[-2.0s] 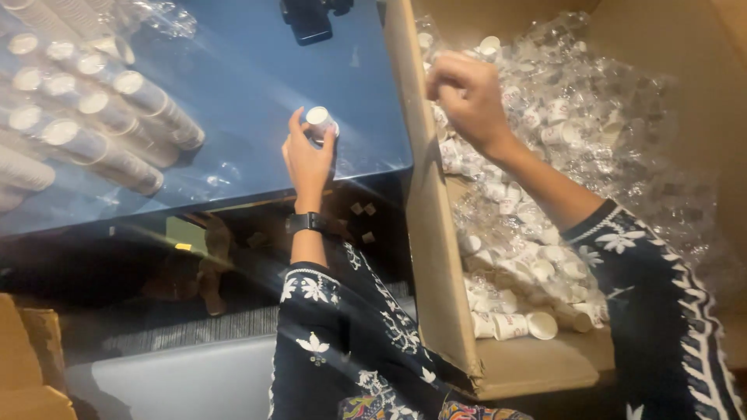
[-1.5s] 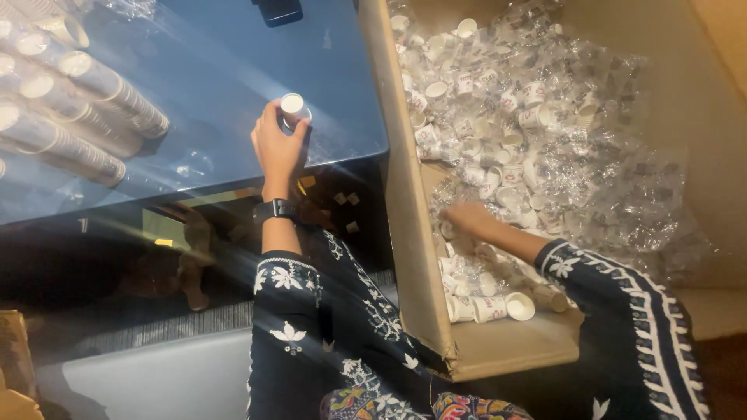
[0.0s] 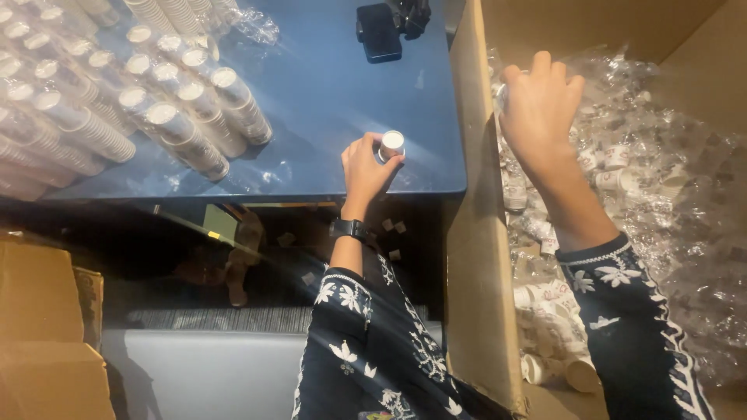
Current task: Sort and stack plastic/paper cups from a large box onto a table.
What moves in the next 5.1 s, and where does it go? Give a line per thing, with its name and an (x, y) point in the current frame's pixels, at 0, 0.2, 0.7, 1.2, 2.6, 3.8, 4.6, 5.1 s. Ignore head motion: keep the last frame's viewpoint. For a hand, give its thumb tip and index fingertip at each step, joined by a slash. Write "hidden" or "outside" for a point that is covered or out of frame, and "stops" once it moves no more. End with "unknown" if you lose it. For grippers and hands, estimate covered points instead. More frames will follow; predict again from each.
white paper cup with red print: (501, 96) (502, 110) (456, 140) (418, 165) (422, 65) (366, 109) (368, 128) (371, 133)
left hand: (403, 159)/(384, 144) (404, 159)/(385, 143) (404, 157)/(385, 140) (401, 156)/(384, 138) (400, 152)/(380, 136) (382, 146)/(368, 131) (378, 147)/(356, 118) (378, 147)/(366, 129)
right hand: (519, 96)/(514, 80) (502, 111)/(508, 93) (492, 124)/(508, 94) (423, 152)/(427, 137) (415, 88)/(406, 62) (372, 91)/(365, 102) (373, 112)/(377, 128) (373, 120)/(379, 123)

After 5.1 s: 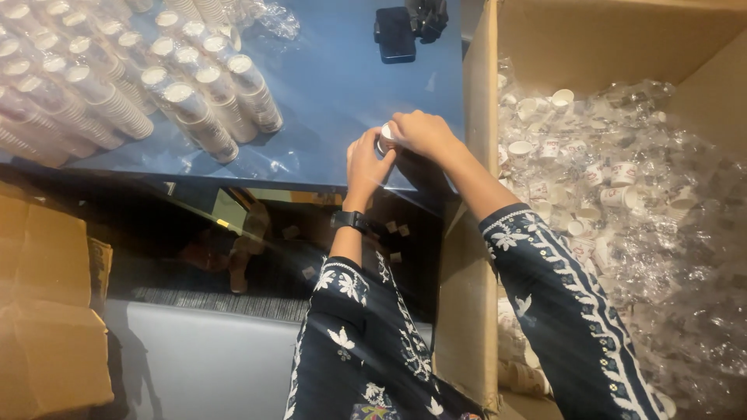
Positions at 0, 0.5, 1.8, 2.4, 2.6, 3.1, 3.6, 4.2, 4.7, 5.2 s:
white paper cup with red print: (390, 135) (413, 145) (413, 145) (413, 145) hidden hidden hidden hidden hidden hidden
white paper cup with red print: hidden hidden (589, 176) (492, 102) (403, 145) (404, 143) (404, 143) (404, 143) (404, 143) hidden
white paper cup with red print: hidden hidden hidden hidden hidden hidden hidden (517, 195) (484, 143) (400, 131)
left hand: (395, 150)/(385, 132) (411, 158)/(391, 141) (422, 156)/(400, 139) (421, 159)/(400, 142) (405, 162)/(394, 140) (408, 159)/(387, 144) (408, 157)/(387, 144) (409, 156)/(390, 142) (418, 154)/(399, 139) (405, 150)/(396, 133)
right hand: (392, 123)/(398, 126) (515, 202)/(516, 203) (580, 166)/(599, 168) (483, 106)/(503, 86) (404, 149)/(398, 129) (543, 136)/(537, 131) (498, 228)/(500, 226) (519, 182)/(512, 186) (489, 126)/(479, 111) (388, 136)/(401, 124)

